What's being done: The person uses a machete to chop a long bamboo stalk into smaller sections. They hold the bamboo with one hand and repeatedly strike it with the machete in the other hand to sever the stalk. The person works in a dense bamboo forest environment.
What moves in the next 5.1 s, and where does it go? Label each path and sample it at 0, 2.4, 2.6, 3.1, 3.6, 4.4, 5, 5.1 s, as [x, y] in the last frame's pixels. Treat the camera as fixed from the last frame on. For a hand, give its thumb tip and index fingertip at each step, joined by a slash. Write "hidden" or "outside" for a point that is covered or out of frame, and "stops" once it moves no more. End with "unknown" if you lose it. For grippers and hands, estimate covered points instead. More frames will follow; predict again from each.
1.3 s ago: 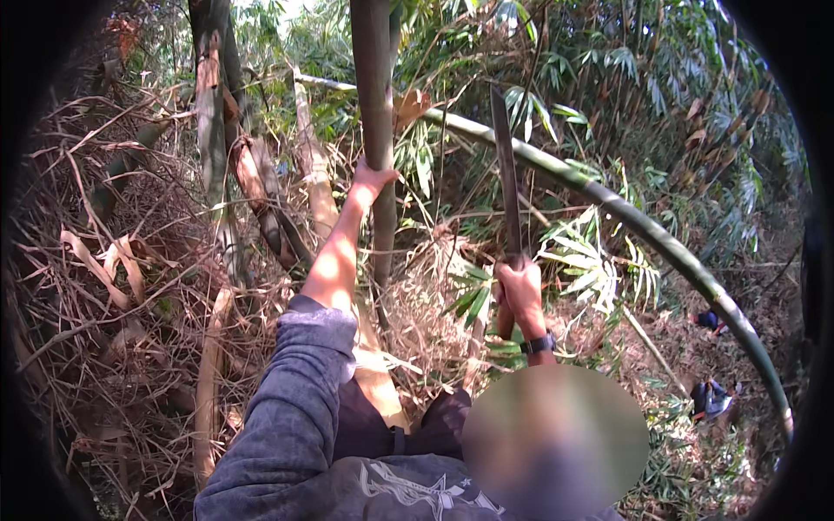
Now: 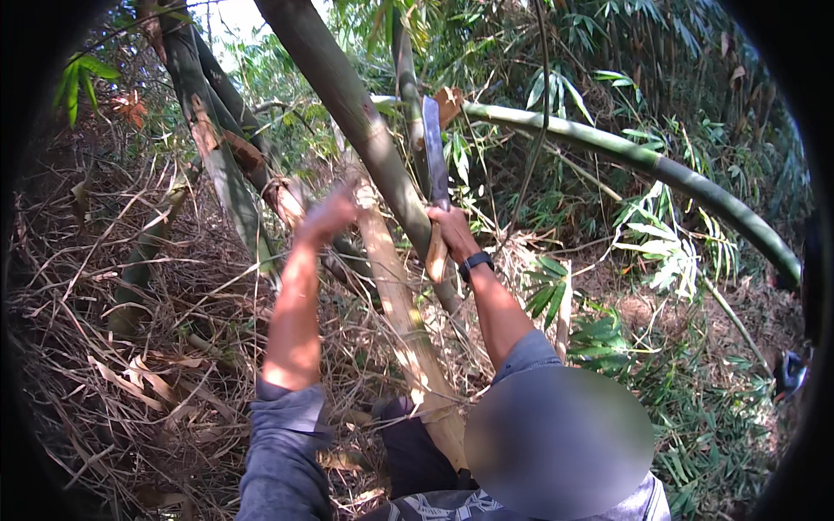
machete with wooden handle: [439, 185] [730, 331] [435, 339] [459, 323] [501, 278] [467, 323] [775, 312] [704, 324]
green bamboo stalk section: [332, 85] [324, 143] [295, 148] [317, 128] [330, 123] [328, 119] [332, 129] [343, 126]
left hand: [363, 184]/[345, 161] [236, 60]/[251, 59] [232, 62]/[250, 61] [278, 41]/[285, 45] [283, 29]/[301, 39] [284, 30]/[293, 32] [292, 35]/[297, 36] [301, 31]/[304, 32]
right hand: [429, 211]/[433, 217] [593, 294]/[592, 290] [425, 374]/[429, 379] [448, 350]/[450, 357] [491, 335]/[495, 333] [470, 364]/[474, 369] [728, 260]/[718, 250] [580, 279]/[579, 268]

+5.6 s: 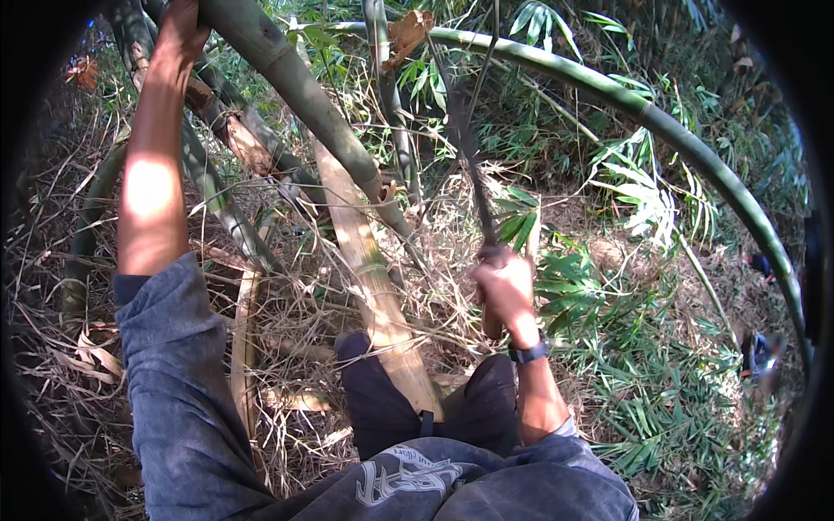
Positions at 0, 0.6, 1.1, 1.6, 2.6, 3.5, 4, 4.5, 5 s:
machete with wooden handle: [480, 202] [405, 245] [643, 152] [415, 248] [602, 402] [678, 394] [645, 435] [675, 439] [583, 402]
green bamboo stalk section: [254, 39] [204, 65] [232, 33] [153, 113] [564, 255] [550, 342] [554, 383] [659, 337] [333, 177]
left hand: outside [165, 7]/[179, 10] outside [169, 73]/[171, 78] [443, 316]/[440, 291] [622, 401]/[631, 393] [586, 407]/[599, 395] [645, 350]/[668, 321] unknown
right hand: [485, 267]/[483, 261] [410, 285]/[411, 289] [530, 195]/[531, 191] [418, 291]/[422, 299] [574, 420]/[572, 421] [663, 431]/[644, 416] [636, 450]/[617, 442] [664, 445]/[661, 425] [551, 451]/[557, 441]

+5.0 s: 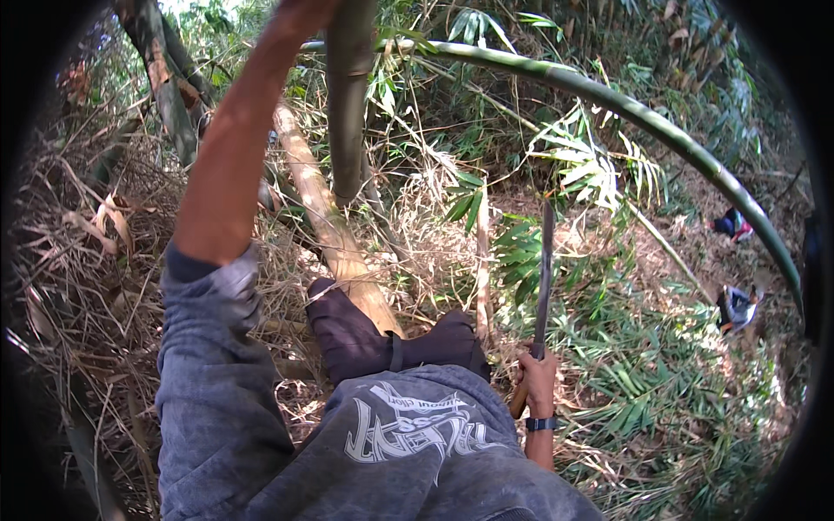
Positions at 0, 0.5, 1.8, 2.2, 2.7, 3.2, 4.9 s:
machete with wooden handle: [543, 300] [441, 158] [585, 257] [563, 311] [575, 335] [544, 388] [551, 279]
green bamboo stalk section: [349, 39] [243, 76] [578, 135] [582, 253] [527, 257] [527, 221] [496, 226]
left hand: outside [229, 38]/[254, 38] [438, 190]/[429, 161] [544, 240]/[569, 225] [554, 287]/[568, 280] [510, 202]/[527, 199] [455, 217]/[468, 204]
right hand: [526, 353]/[531, 346] [419, 253]/[425, 239] [539, 293]/[537, 296] [541, 322]/[532, 317] [579, 330]/[556, 317] [528, 409]/[528, 413] [525, 345]/[528, 340]

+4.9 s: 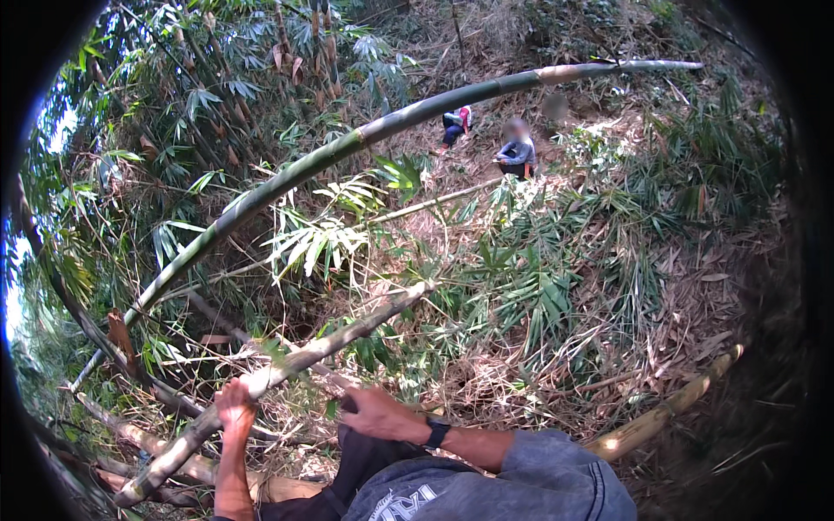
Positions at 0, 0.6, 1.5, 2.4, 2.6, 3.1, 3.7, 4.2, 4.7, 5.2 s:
machete with wooden handle: [306, 367] [431, 275] [400, 327] [463, 353] [464, 388] [505, 425] [327, 355] [350, 374] [365, 394] [373, 395]
green bamboo stalk section: [274, 374] [254, 375] [207, 343] [187, 396] [195, 398] [200, 357] [211, 359] [228, 369] [229, 380] [223, 376]
left hand: [251, 399]/[245, 384] [246, 386]/[245, 370] [216, 344]/[220, 326] [123, 401]/[127, 381] [134, 385]/[145, 384] [135, 338]/[146, 323] [185, 339]/[186, 339] [212, 353]/[211, 350] [209, 363]/[209, 359] [195, 356]/[196, 352]
right hand: [346, 415]/[351, 408] [409, 321]/[412, 322] [379, 326]/[380, 328] [472, 388]/[475, 381] [476, 419]/[481, 418] [526, 448]/[535, 446] [374, 411]/[381, 403] [386, 405]/[395, 400] [400, 421]/[407, 417] [404, 416]/[407, 413]

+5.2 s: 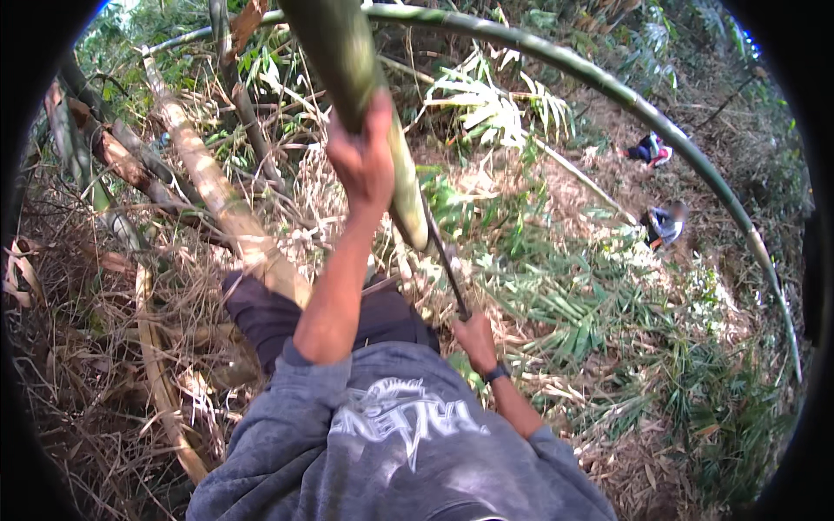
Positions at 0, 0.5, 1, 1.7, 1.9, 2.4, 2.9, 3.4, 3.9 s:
machete with wooden handle: [450, 276] [458, 294] [439, 226] [473, 207] [477, 179] [585, 116] [433, 120] [534, 154] [469, 199]
green bamboo stalk section: [384, 143] [388, 146] [360, 162] [379, 193] [425, 183] [552, 166] [398, 84] [449, 69] [433, 99]
left hand: [381, 95]/[371, 91] [370, 92]/[362, 87] [303, 118]/[345, 106] outside unknown
right hand: [457, 318]/[459, 318] [461, 315]/[468, 314] [457, 301]/[462, 294] [456, 282]/[477, 264] [462, 263]/[498, 240] [515, 193]/[563, 164] [425, 158]/[454, 124] [489, 241]/[503, 226] [464, 258]/[467, 256]

